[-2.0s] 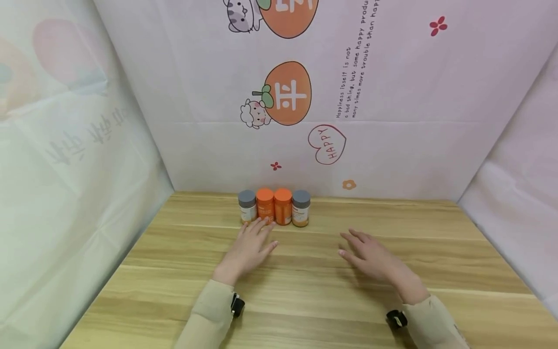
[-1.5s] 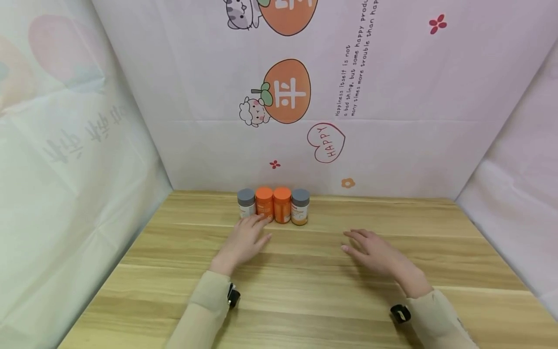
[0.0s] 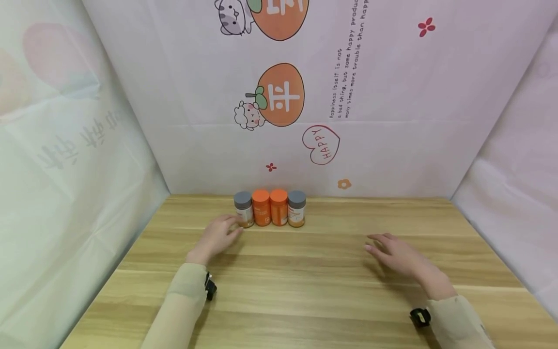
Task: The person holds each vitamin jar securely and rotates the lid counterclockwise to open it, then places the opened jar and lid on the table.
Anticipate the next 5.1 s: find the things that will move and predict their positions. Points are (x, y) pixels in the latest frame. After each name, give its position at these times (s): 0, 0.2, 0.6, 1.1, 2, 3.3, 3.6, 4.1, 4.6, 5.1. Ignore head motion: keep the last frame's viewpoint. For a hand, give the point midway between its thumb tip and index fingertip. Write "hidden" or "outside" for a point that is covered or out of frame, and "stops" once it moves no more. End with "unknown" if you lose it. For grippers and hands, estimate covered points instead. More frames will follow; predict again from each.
white-labeled vitamin jar: (244, 213) (244, 213) (244, 213) (244, 214) (244, 214) (241, 216) (242, 217) (244, 219) (251, 219) (262, 222)
gray jar lid: (242, 199) (242, 199) (242, 199) (243, 199) (242, 199) (240, 200) (242, 202) (246, 204) (257, 207) (271, 211)
left hand: (248, 224) (243, 221) (243, 216) (246, 213) (251, 213) (248, 214) (248, 216) (251, 219) (259, 222) (269, 226)
right hand: (373, 241) (376, 241) (382, 241) (388, 241) (396, 242) (391, 241) (386, 240) (376, 239) (367, 237) (358, 237)

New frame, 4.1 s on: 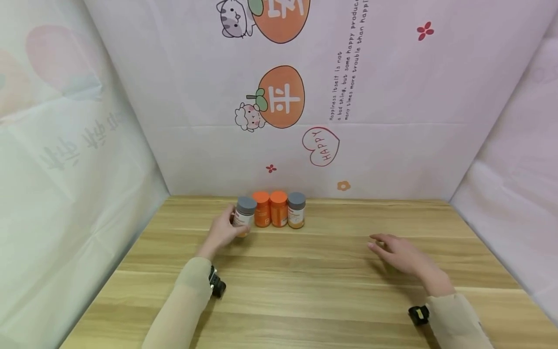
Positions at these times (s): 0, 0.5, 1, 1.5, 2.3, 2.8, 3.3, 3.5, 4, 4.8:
white-labeled vitamin jar: (244, 220) (251, 219) (262, 222) (272, 225) (285, 230) (292, 231) (300, 234) (302, 235) (304, 236) (304, 241)
gray jar lid: (247, 205) (257, 208) (271, 212) (281, 216) (296, 221) (304, 224) (313, 228) (314, 229) (317, 230) (318, 235)
left hand: (251, 220) (259, 222) (269, 227) (278, 231) (291, 235) (298, 237) (305, 240) (306, 241) (309, 242) (308, 246)
right hand: (376, 240) (366, 238) (357, 238) (347, 238) (340, 231) (335, 227) (329, 225) (327, 224) (323, 223) (319, 230)

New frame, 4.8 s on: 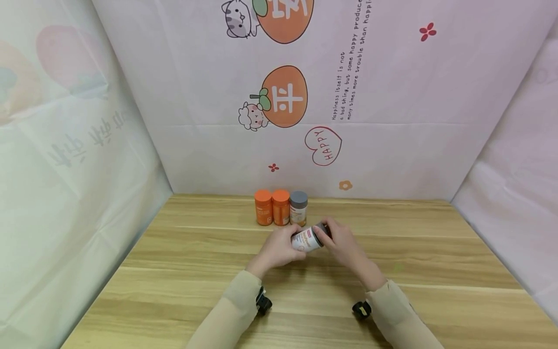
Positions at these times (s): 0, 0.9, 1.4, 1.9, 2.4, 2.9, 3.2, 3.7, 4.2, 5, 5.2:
left hand: (310, 244) (313, 248) (313, 247) (313, 247) (313, 248) (314, 252) (314, 252) (316, 251) stops

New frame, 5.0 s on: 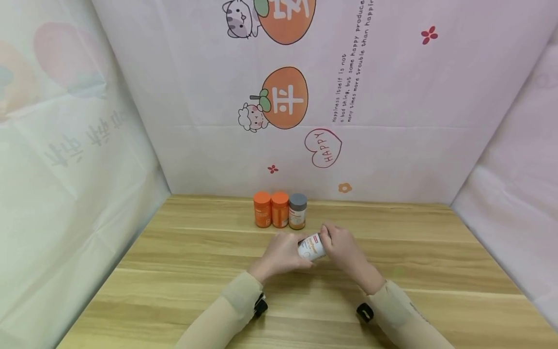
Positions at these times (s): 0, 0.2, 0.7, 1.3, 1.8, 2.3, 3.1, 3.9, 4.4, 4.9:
right hand: (329, 236) (330, 237) (327, 238) (324, 234) (324, 230) (326, 225) (324, 230) (324, 232) (325, 238) (329, 243)

